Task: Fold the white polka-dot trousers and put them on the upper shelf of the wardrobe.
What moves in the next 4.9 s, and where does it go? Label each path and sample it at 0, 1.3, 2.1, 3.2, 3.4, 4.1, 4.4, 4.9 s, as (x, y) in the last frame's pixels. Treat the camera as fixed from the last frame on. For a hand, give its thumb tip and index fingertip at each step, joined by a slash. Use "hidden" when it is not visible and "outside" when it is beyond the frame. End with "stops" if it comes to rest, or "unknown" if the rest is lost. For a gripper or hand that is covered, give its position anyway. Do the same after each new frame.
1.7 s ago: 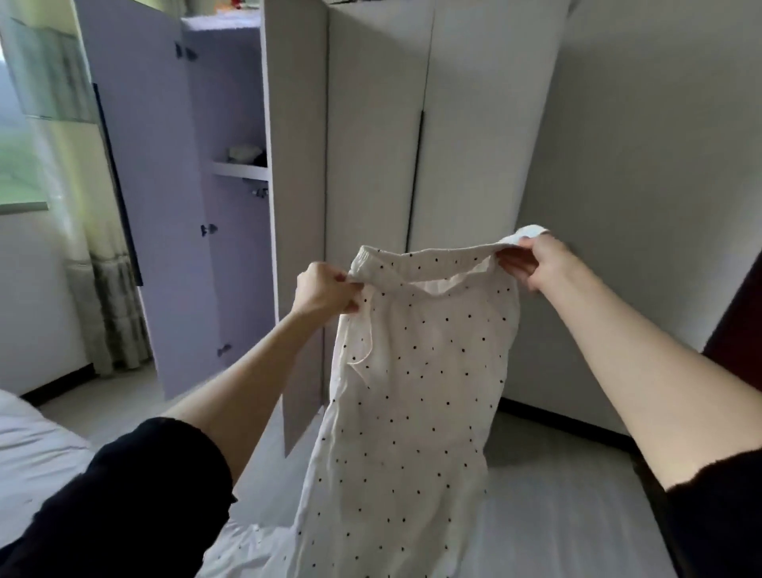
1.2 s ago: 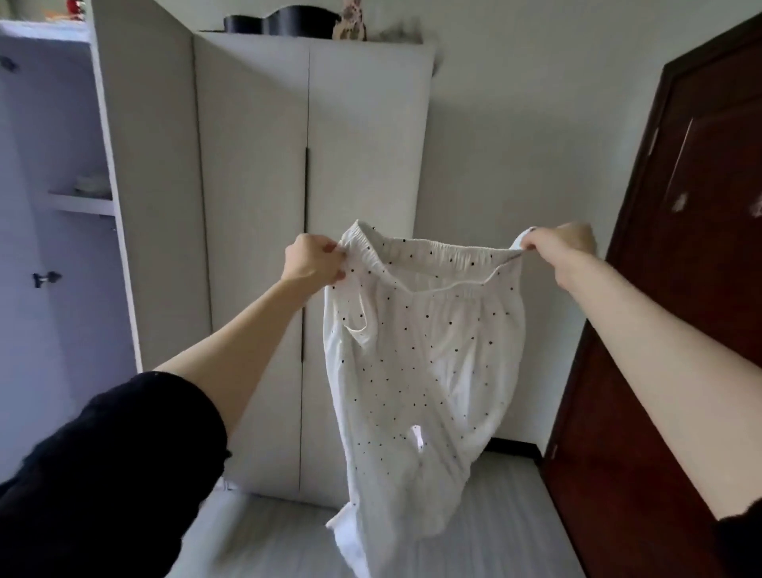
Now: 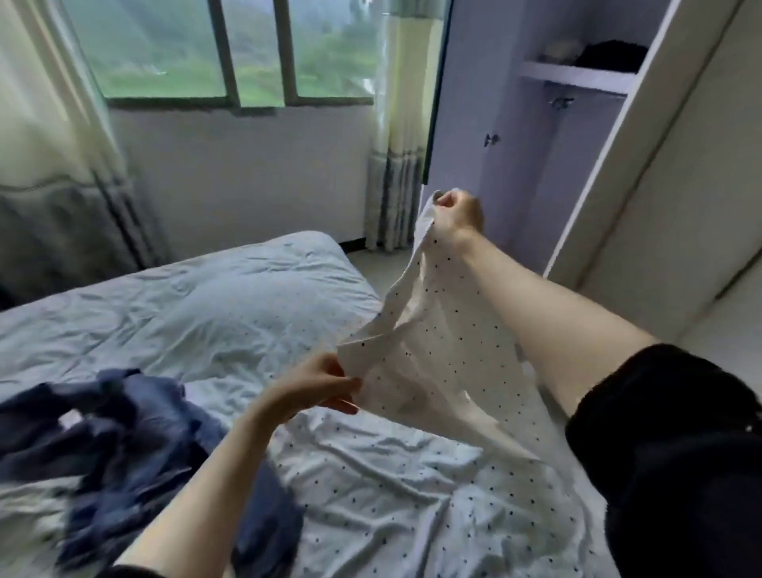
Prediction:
white polka-dot trousers: (458, 364) (309, 482) (343, 491) (409, 480) (408, 447) (372, 458) (372, 466) (388, 461)
left hand: (360, 386)/(367, 378) outside outside (410, 406)/(407, 410) (406, 373)/(405, 378) (439, 430)/(428, 414) (468, 449)/(455, 439) (505, 502)/(506, 478)
right hand: (434, 201)/(430, 208) (377, 564)/(362, 535) (481, 551)/(439, 530) (465, 410)/(465, 413) (460, 373)/(461, 378) (473, 416)/(469, 410) (519, 448)/(519, 449) (555, 454)/(549, 450)

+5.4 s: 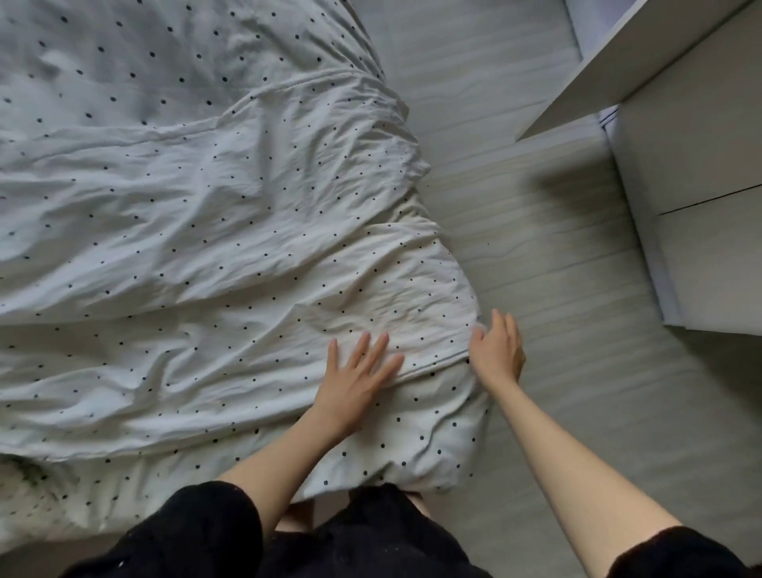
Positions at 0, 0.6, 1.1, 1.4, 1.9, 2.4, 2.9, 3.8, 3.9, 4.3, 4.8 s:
white polka-dot trousers: (202, 274) (149, 302) (152, 345) (142, 410) (66, 342) (96, 260) (98, 269) (137, 239) (123, 231) (135, 237) (145, 255)
left hand: (360, 384)/(399, 346) (80, 463)/(67, 411) (90, 532)/(94, 475) outside/(75, 535) outside outside (184, 203)/(176, 177) (221, 181)/(197, 134) (201, 158)/(173, 113) (241, 221)/(230, 193) (230, 313)/(256, 269)
right hand: (481, 329)/(497, 310) (318, 406)/(300, 363) (338, 441)/(317, 398) (359, 486)/(345, 465) (321, 265)/(323, 255) (217, 75)/(229, 79) (282, 164)/(280, 111) (339, 78)/(361, 29) (332, 104)/(346, 66) (344, 211)/(349, 185) (406, 176)/(407, 175)

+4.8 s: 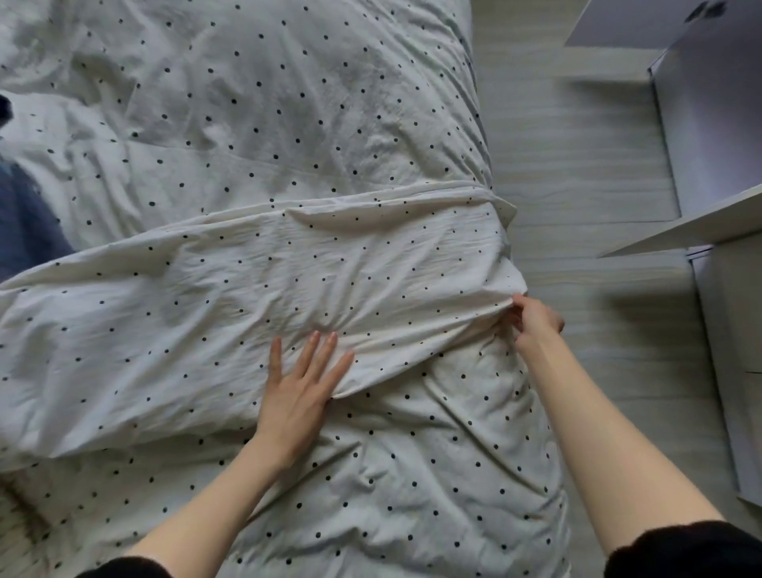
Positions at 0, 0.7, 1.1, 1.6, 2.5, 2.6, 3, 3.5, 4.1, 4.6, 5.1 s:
white polka-dot trousers: (232, 328) (217, 327) (228, 313) (201, 337) outside outside (34, 380) (130, 353) (134, 347) (101, 367) (262, 336)
left hand: (297, 408)/(334, 363) (328, 400)/(321, 360) (104, 399)/(60, 358) outside outside outside outside outside outside outside (90, 355)/(107, 330)
right hand: (509, 300)/(512, 300) (481, 287)/(509, 274) (186, 401)/(187, 354) (36, 407)/(35, 355) outside outside (28, 363)/(57, 340) (36, 398)/(6, 345) (36, 386)/(32, 326) outside (247, 329)/(287, 278)

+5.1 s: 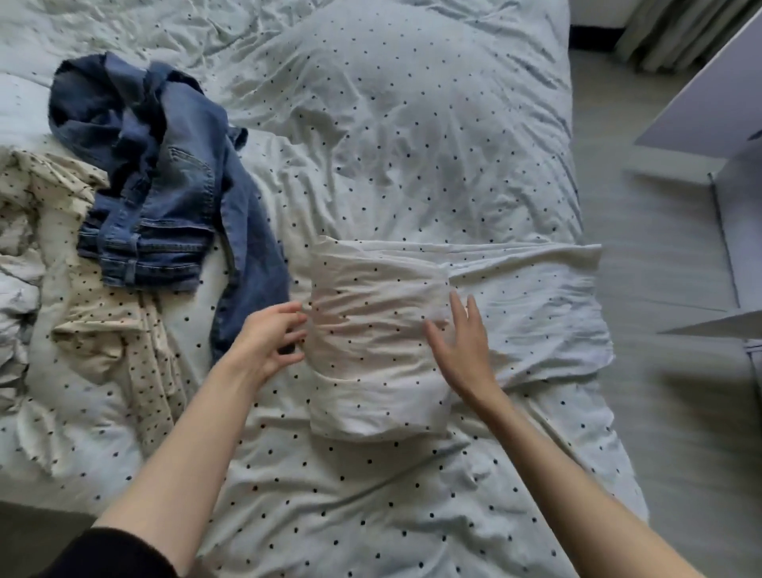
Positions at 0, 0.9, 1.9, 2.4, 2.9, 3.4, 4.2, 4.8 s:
white polka-dot trousers: (429, 328) (425, 315) (393, 295) (395, 308) (393, 305) (493, 306) (502, 323) (503, 372)
left hand: (301, 318)/(308, 303) (331, 341)/(335, 327) (381, 326)/(378, 304) (336, 310)/(306, 297) (342, 309)/(334, 295) (495, 366)/(493, 342) (460, 314)/(505, 307) (464, 431)/(476, 401)
right hand: (423, 320)/(450, 288) (364, 365)/(381, 296) (420, 304)/(423, 299) (441, 350)/(431, 349) (407, 339)/(402, 314) (541, 317)/(529, 318) (479, 386)/(499, 344) (538, 439)/(546, 386)

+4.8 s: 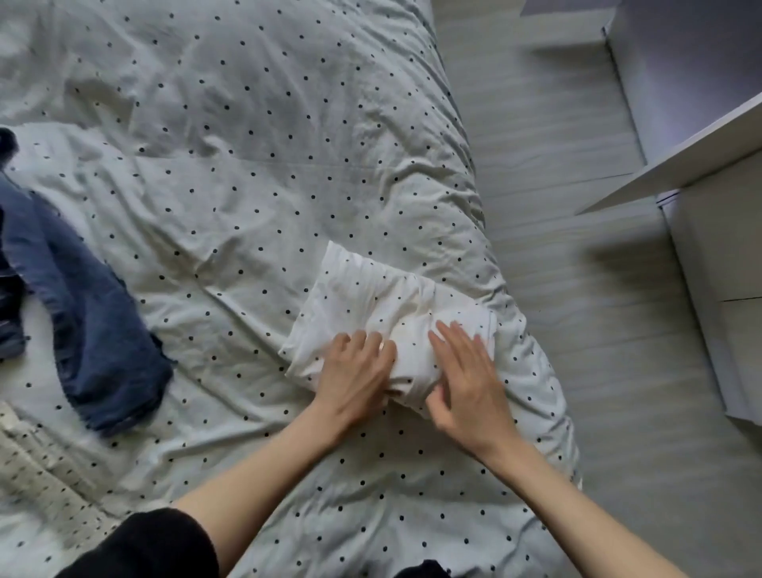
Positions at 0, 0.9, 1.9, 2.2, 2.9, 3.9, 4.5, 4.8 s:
white polka-dot trousers: (393, 328) (392, 374) outside outside outside hidden hidden hidden
left hand: (370, 398)/(374, 365) (349, 424)/(383, 391) outside outside outside unknown
right hand: (435, 386)/(434, 331) (429, 444)/(428, 412) outside outside outside unknown

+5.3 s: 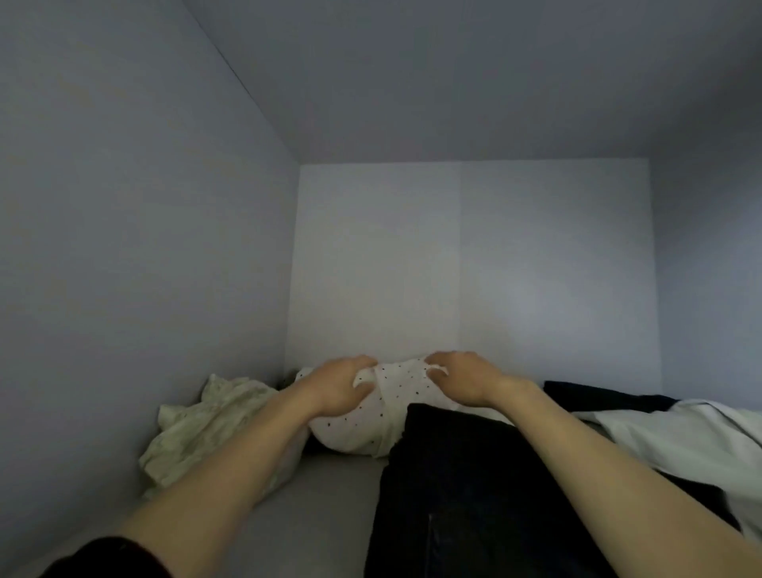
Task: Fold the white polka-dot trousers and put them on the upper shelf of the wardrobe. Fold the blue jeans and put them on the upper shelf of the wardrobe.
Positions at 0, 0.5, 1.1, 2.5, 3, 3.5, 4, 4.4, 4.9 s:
white polka-dot trousers: (391, 403) (306, 470) hidden hidden hidden hidden hidden hidden hidden
left hand: (373, 380)/(376, 356) (659, 523)/(684, 458) unknown
right hand: (426, 366)/(423, 352) outside unknown

